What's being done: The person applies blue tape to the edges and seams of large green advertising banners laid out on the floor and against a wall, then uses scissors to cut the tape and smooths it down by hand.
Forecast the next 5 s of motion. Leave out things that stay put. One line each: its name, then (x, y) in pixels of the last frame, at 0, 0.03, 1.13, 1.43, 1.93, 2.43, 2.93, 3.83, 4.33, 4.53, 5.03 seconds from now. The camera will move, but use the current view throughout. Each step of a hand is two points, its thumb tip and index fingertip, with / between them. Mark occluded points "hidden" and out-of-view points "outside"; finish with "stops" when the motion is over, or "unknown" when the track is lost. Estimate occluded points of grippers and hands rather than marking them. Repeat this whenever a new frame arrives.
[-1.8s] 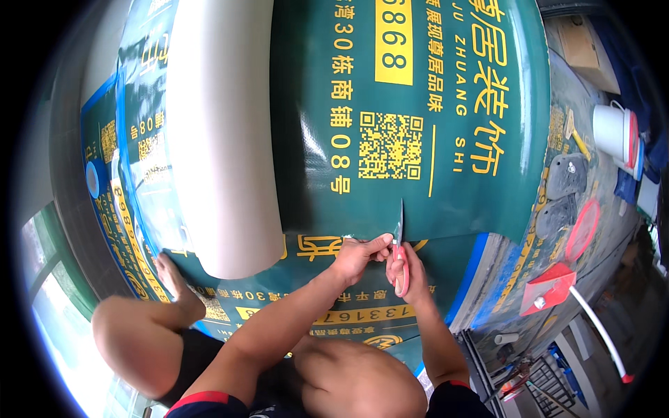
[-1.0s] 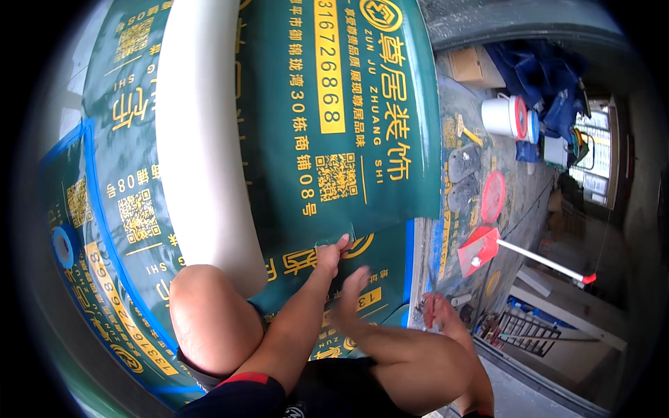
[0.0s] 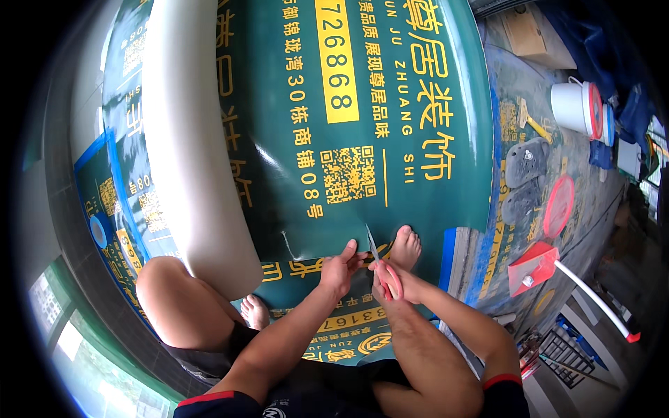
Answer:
red-handled scissors: (379, 262) (379, 260) (375, 248) (375, 247) (375, 244) (370, 227) (363, 203) (350, 92) (346, 27) (340, 5) outside
green printed banner strip: (429, 94) (430, 95) (430, 94) (430, 96) (432, 94) (429, 91) (427, 89) (413, 30) stops
left hand: (353, 241)/(356, 243) (353, 242)/(357, 243) (354, 244)/(359, 244) (354, 244)/(361, 244) (355, 245)/(359, 243) (353, 248)/(357, 245) (354, 253)/(355, 247) (358, 258)/(357, 250) (356, 254)/(359, 252) (361, 269)/(365, 289) (261, 68)/(233, 57)
right hand: (377, 266)/(370, 270) (376, 264)/(369, 268) (372, 259)/(374, 261) (371, 255)/(374, 261) (371, 251)/(376, 246) (366, 232)/(368, 234) (361, 207)/(364, 212) (354, 91)/(349, 105) (347, 32)/(342, 52) (339, 11)/(333, 31) outside/(328, 3)

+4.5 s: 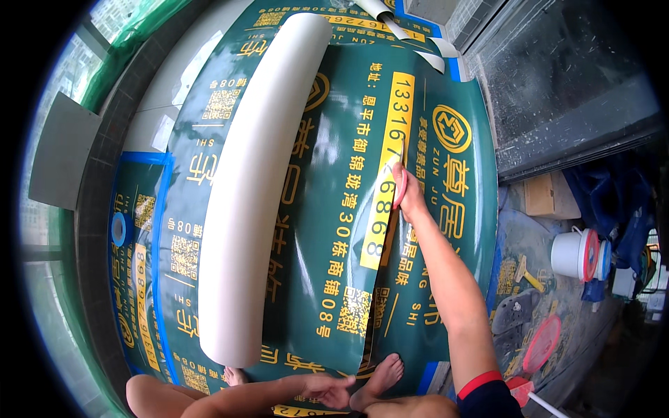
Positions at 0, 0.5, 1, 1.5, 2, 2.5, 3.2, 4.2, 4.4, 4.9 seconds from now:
red-handled scissors: (402, 169) (405, 138) (415, 107) (418, 75) (416, 58) (443, 55) (435, 245) (435, 256) stops
large white roll of banner sheeting: (249, 183) (249, 183) (249, 183) (249, 183) (249, 183) (249, 183) (249, 183) (281, 180) (272, 189) (278, 186)
left hand: (350, 378)/(347, 394) (322, 188)/(303, 167) (327, 196)/(308, 173) (330, 200)/(311, 177) (332, 204)/(313, 182) (335, 199)/(315, 177) (326, 197)/(317, 180) (237, 235)/(243, 216) (211, 213)/(236, 210) (228, 165)/(256, 178)
right hand: (398, 164)/(388, 178) (398, 132)/(391, 152) (408, 98)/(405, 118) (412, 65)/(410, 84) (412, 47)/(410, 65) (433, 50)/(433, 63) (413, 273)/(425, 257) (212, 256)/(223, 248) (272, 240)/(284, 226) (260, 222)/(258, 221)

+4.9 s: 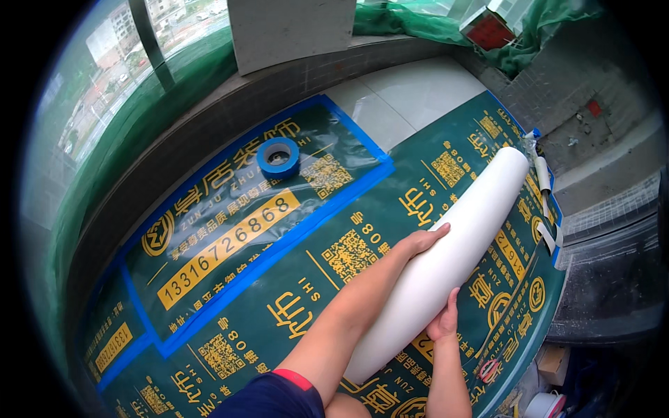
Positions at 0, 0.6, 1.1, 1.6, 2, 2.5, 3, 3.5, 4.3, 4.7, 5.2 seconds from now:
red-handled scissors: (491, 367) (491, 367) (491, 367) (491, 367) (498, 358) (520, 379) (526, 362) (518, 288) (517, 138) (512, 137) (497, 119)
large white roll of banner sheeting: (444, 261) (287, 325) (241, 316) (255, 288) stops
green printed banner strip: (514, 334) (514, 334) (514, 334) (514, 334) (510, 340) (523, 292) (422, 166) (432, 175) (448, 128) (425, 149) (416, 142)
left hand: (454, 228)/(449, 248) (199, 346)/(195, 343) (209, 292)/(207, 282) (405, 262)/(405, 242) (482, 317)/(469, 311) (540, 239)/(534, 235) (338, 165)/(339, 157) (456, 256)/(457, 263) (434, 167)/(444, 155) (423, 148)/(420, 146) (363, 224)/(332, 221)
right hand: (463, 291)/(439, 281) (278, 392)/(273, 385) (474, 368)/(476, 364) (477, 391)/(481, 390) (475, 355)/(488, 355) (494, 386)/(506, 372) (501, 370)/(504, 359) (506, 288)/(503, 291) (508, 146)/(516, 143) (502, 142)/(510, 143) (476, 125)/(480, 126)

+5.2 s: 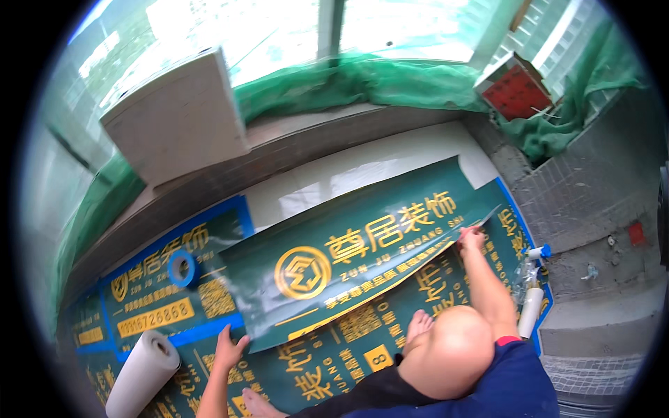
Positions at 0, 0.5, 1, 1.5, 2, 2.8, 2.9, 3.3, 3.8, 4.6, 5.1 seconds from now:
red-handled scissors: (474, 227) (465, 207) (472, 205) (478, 267) (472, 269) (479, 272) stops
green printed banner strip: (350, 246) (363, 216) (375, 198) (357, 210) (357, 209) (364, 213) (363, 213) (361, 221) (359, 221) (369, 218) (364, 228)
left hand: (235, 344)/(214, 330) (252, 315)/(248, 310) (263, 296)/(254, 283) (276, 294)/(261, 279) (284, 297)/(268, 283) (291, 301)/(276, 287) (289, 302)/(274, 288) (284, 310)/(267, 296) (260, 309)/(250, 293) (313, 221)/(285, 205) (308, 219)/(281, 205)
right hand: (443, 230)/(450, 230) (453, 205)/(462, 207) (459, 204)/(466, 210) (477, 276)/(484, 263) (463, 264)/(469, 246) (351, 260)/(358, 245) (337, 249)/(345, 237) (393, 214)/(410, 198) (417, 194)/(429, 184) (426, 138)/(439, 130) (458, 171)/(471, 169)

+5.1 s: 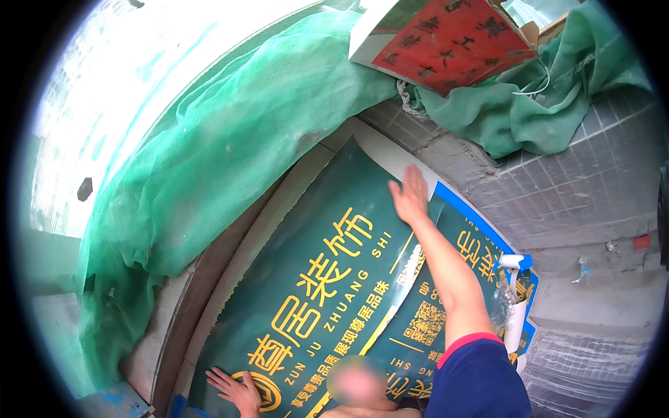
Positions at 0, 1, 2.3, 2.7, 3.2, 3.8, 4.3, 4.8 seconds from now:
green printed banner strip: (303, 298) (309, 311) (341, 321) (382, 344) (376, 333) stops
left hand: (244, 371)/(213, 370) (257, 362)/(220, 360) (310, 406)/(307, 400) outside (251, 361)/(239, 350) (236, 357)/(207, 340) (205, 383)/(188, 395) (234, 352)/(206, 355)
right hand: (389, 185)/(408, 167) (234, 337)/(215, 317) (275, 274)/(264, 251) (266, 338)/(245, 314) (371, 150)/(389, 136) (386, 145)/(400, 131) (370, 161)/(386, 143) (365, 163)/(382, 145)

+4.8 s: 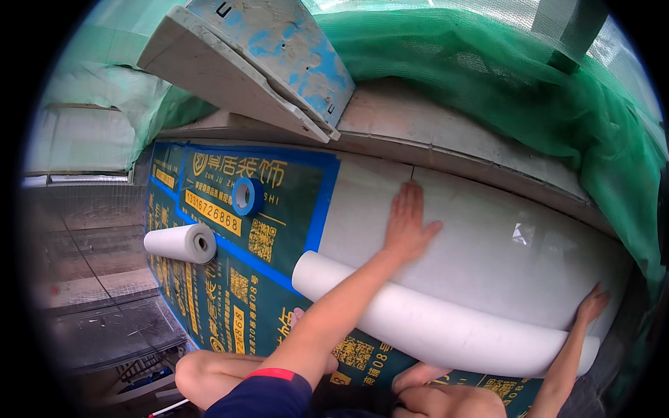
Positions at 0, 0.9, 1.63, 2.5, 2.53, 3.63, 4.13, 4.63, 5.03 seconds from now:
green printed banner strip: (444, 332) (444, 332) (444, 332) (444, 332) (444, 332) (441, 354) (438, 345) (432, 354) (438, 343)
left hand: (439, 222)/(415, 187) (401, 207)/(394, 171) (396, 201)/(393, 171) (390, 245)/(387, 215) (388, 246)/(385, 215) (385, 348)/(383, 337) (384, 348)/(382, 335) (368, 367)/(373, 344) (370, 362)/(377, 332)
right hand: (599, 285)/(610, 292) (527, 248)/(544, 225) (587, 337)/(590, 350) (605, 302)/(611, 314) (603, 302)/(610, 314) (326, 303)/(316, 276) (336, 200)/(340, 167) (329, 323)/(315, 305) (365, 208)/(377, 175)

